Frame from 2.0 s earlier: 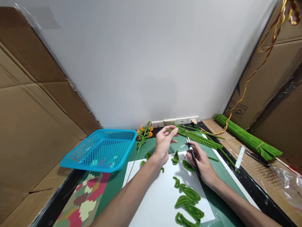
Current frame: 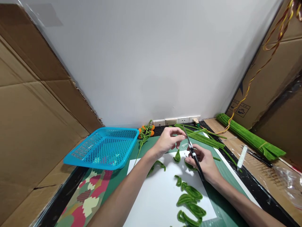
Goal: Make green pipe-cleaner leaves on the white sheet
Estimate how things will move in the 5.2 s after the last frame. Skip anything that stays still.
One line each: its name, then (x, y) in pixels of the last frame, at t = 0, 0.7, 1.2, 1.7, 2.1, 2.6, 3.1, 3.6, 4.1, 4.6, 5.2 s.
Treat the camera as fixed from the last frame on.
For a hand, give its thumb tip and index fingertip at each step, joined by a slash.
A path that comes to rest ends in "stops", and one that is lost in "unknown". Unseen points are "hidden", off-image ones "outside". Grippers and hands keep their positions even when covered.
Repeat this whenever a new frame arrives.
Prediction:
black and white scissors: (193, 151) (194, 152) (194, 152) (200, 146) (201, 146) (201, 146) (198, 148) (195, 152) (195, 151) (195, 150) (193, 147)
left hand: (188, 137)/(186, 138) (188, 137)/(186, 139) (189, 135)/(187, 139) (193, 137)/(188, 126) (196, 139)/(194, 139) (190, 136)/(188, 136) (195, 138)/(191, 131) (196, 138)/(195, 129) (195, 137)/(195, 130) (184, 128)/(195, 127) (186, 128)/(195, 128)
right hand: (183, 160)/(186, 151) (186, 160)/(184, 149) (186, 160)/(185, 153) (190, 152)/(191, 144) (191, 151)/(190, 142) (190, 151)/(192, 145) (187, 155)/(188, 146) (185, 159)/(184, 149) (185, 158)/(185, 150) (185, 157)/(186, 150) (187, 156)/(187, 150)

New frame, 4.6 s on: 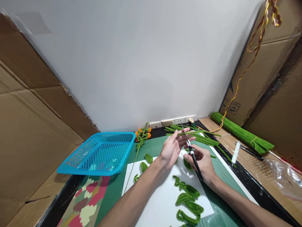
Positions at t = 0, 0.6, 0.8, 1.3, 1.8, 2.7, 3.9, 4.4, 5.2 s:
black and white scissors: (191, 150) (189, 147) (190, 148) (189, 148) (189, 150) (190, 147) (190, 138) (189, 143) (189, 146)
long green pipe cleaner: (185, 133) (185, 132) (185, 132) (183, 133) (181, 134) (172, 129) (175, 125) (176, 122) (184, 130)
left hand: (179, 129)/(190, 128) (181, 129)/(190, 129) (182, 129)/(190, 129) (180, 129)/(190, 128) (179, 130)/(190, 130) (166, 124)/(176, 124) (177, 122)/(178, 124) (182, 122)/(186, 125) (192, 132)/(195, 121)
right hand: (181, 157)/(183, 151) (183, 156)/(183, 151) (183, 156)/(183, 150) (182, 156)/(185, 154) (179, 158)/(184, 155) (183, 153)/(187, 147) (197, 146)/(193, 137) (196, 149)/(192, 136) (196, 152)/(189, 139)

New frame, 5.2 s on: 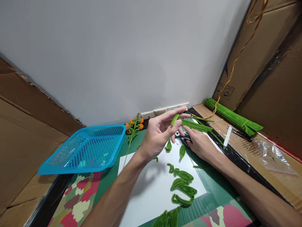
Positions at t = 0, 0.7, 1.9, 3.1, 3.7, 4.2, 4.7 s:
black and white scissors: (182, 135) (192, 116) (186, 121) (180, 134) (186, 128) (181, 134) (181, 136)
long green pipe cleaner: (175, 120) (185, 137) (179, 130) (172, 113) (173, 107) (171, 114) (169, 116)
short green pipe cleaner piece: hidden (179, 144) (176, 154) stops
left hand: (183, 121)/(187, 109) (181, 148)/(172, 153) (174, 131)/(176, 133) (169, 116)/(170, 116) (163, 111)/(161, 108) (167, 115)/(166, 114) (169, 117)/(167, 116)
right hand: (189, 140)/(182, 128) (195, 126)/(196, 113) (190, 132)/(191, 121) (178, 141)/(174, 131) (182, 135)/(181, 124) (178, 142)/(176, 129) (177, 144)/(175, 132)

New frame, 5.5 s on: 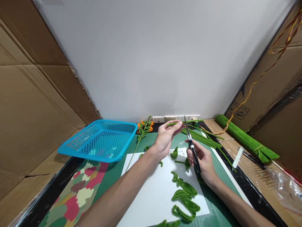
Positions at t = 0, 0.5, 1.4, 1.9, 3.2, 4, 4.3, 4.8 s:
left hand: (184, 123)/(180, 122) (184, 123)/(181, 122) (185, 123)/(182, 123) (186, 124)/(182, 123) (189, 126)/(185, 122) (185, 121)/(184, 121) stops

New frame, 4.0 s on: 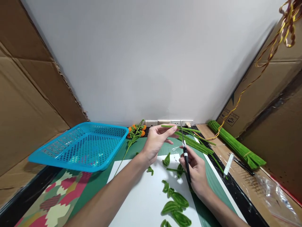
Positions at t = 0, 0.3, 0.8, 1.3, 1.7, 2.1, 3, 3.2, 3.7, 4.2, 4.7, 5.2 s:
long green pipe cleaner: (180, 128) (179, 129) (178, 131) (178, 131) (178, 131) (178, 131) (181, 128) (181, 128) (182, 130) (184, 130) (188, 140) (189, 140)
left hand: (178, 128)/(178, 127) (179, 128)/(179, 129) (178, 128)/(176, 130) (178, 130)/(177, 131) (180, 130)/(178, 130) (179, 129)/(177, 130) (172, 134)/(173, 133) (162, 126)/(169, 126) (174, 129)/(173, 129) (178, 133)/(175, 133) (180, 143)/(180, 141) (182, 144)/(180, 142)
right hand: (180, 157)/(179, 146) (179, 159)/(179, 147) (178, 160)/(177, 148) (177, 161)/(177, 149) (177, 161)/(177, 150) (178, 160)/(177, 149) (179, 157)/(180, 145) (179, 158)/(180, 146) (178, 160)/(179, 147) (179, 161)/(180, 147) (176, 165)/(180, 150) (176, 166)/(180, 150)

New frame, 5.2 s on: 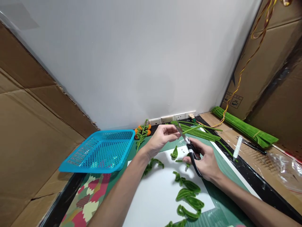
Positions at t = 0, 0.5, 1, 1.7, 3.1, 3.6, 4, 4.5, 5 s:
black and white scissors: (189, 144) (187, 143) (188, 141) (189, 141) (186, 143) (184, 152) (198, 129) (196, 130) (195, 134)
long green pipe cleaner: (189, 131) (186, 129) (186, 127) (186, 128) (172, 132) (177, 130) (177, 141) (180, 145) (186, 150)
left hand: (182, 136)/(181, 134) (181, 136)/(181, 133) (182, 134)/(179, 133) (182, 136)/(180, 137) (182, 136)/(179, 136) (180, 128)/(181, 131) (188, 143)/(184, 145) (184, 148)/(184, 148) (184, 151)/(188, 147)
right hand: (182, 157)/(184, 141) (181, 157)/(183, 147) (185, 152)/(185, 138) (185, 153)/(187, 136) (183, 152)/(184, 143) (187, 155)/(183, 147) (200, 135)/(198, 128) (203, 138)/(198, 129) (200, 142)/(195, 133)

